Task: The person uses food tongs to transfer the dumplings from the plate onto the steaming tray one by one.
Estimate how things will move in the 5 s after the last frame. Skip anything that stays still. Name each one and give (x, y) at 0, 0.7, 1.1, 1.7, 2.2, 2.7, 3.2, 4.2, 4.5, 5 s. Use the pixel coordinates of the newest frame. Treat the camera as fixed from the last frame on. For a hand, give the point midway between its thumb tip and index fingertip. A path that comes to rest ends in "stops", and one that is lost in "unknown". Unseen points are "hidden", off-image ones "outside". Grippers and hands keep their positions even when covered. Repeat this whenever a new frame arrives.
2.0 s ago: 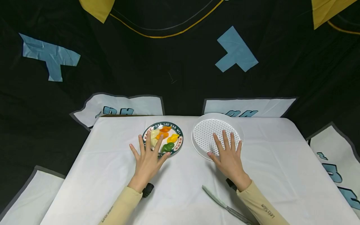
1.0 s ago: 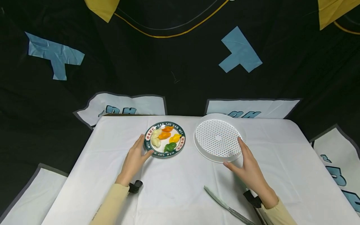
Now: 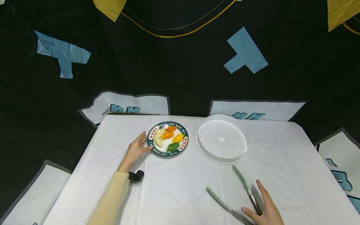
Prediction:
metal tongs with pale green tips: (242, 203) (242, 203) (242, 202) (239, 204) (222, 187) (204, 171) (195, 162) (189, 157) (189, 156) (195, 147)
green dumpling: (173, 147) (173, 147) (173, 147) (173, 147) (173, 147) (173, 147) (173, 147) (173, 148) (173, 148) (176, 140)
right hand: (245, 191) (243, 205) (242, 205) (238, 204) (217, 186) (201, 170) (192, 162) (187, 157) (188, 156) (196, 150)

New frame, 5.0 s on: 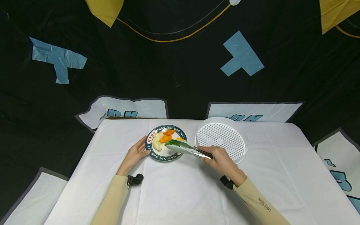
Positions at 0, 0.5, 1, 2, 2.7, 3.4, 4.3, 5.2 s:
metal tongs with pale green tips: (193, 151) (215, 143) (230, 136) (232, 134) (213, 138) (198, 143) (191, 145) (192, 145)
green dumpling: (175, 144) (195, 133) (213, 126) stops
right hand: (195, 153) (214, 144) (230, 138) (233, 135) (213, 139) (198, 143) (192, 145) (193, 146)

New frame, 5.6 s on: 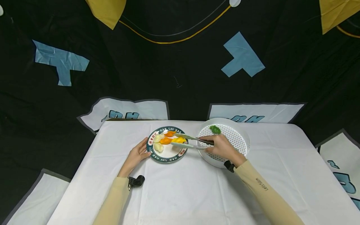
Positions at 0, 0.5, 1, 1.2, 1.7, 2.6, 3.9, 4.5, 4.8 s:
metal tongs with pale green tips: (197, 143) (208, 141) (226, 138) (233, 139) (245, 139) (242, 136) (196, 142) (188, 144) (186, 144)
yellow dumpling: (179, 141) (189, 137) (207, 132) (214, 132) (228, 131) stops
right hand: (197, 145) (207, 143) (225, 140) (233, 141) (245, 140) (243, 137) (196, 144) (188, 145) (186, 145)

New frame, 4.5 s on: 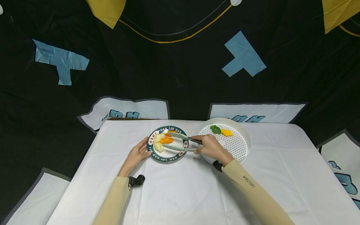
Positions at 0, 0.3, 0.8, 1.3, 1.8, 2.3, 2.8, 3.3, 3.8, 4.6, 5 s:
metal tongs with pale green tips: (188, 144) (186, 144) (183, 143) (183, 143) (190, 141) (209, 138) (230, 137) (232, 139) (229, 140) (220, 140) (204, 147)
orange dumpling: (167, 141) (167, 141) (167, 140) (167, 139) (171, 135) (187, 131) (208, 128) (212, 130) (210, 131) (206, 133) (206, 133)
right hand: (189, 145) (187, 144) (185, 143) (185, 143) (191, 143) (208, 140) (229, 140) (232, 142) (229, 141) (219, 141) (203, 148)

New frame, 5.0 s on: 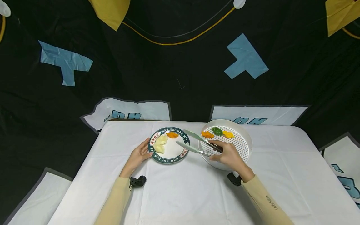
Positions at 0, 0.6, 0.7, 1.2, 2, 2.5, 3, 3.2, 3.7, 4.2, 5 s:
metal tongs with pale green tips: (205, 148) (181, 156) (180, 156) (176, 154) (182, 152) (197, 147) (218, 145) (228, 146) (243, 148) (248, 149) (240, 149)
white dumpling: (160, 149) (160, 149) (160, 149) (160, 149) (162, 147) (176, 139) (196, 134) (206, 133) (222, 135) (229, 137) (229, 142)
right hand: (204, 149) (181, 156) (180, 156) (176, 155) (181, 154) (197, 150) (216, 147) (226, 148) (241, 150) (247, 151) (241, 151)

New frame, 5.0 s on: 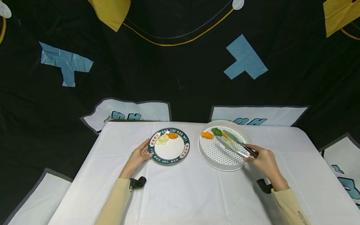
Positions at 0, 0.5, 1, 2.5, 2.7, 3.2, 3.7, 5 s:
metal tongs with pale green tips: (240, 149) (218, 147) (193, 149) (177, 148) (177, 147) (179, 146) (186, 145) (194, 148)
white dumpling: (163, 140) (163, 140) (163, 140) (163, 140) (162, 139) (162, 138) (164, 135) (180, 141)
right hand: (241, 151) (219, 149) (193, 151) (177, 148) (177, 148) (178, 148) (184, 147) (194, 149)

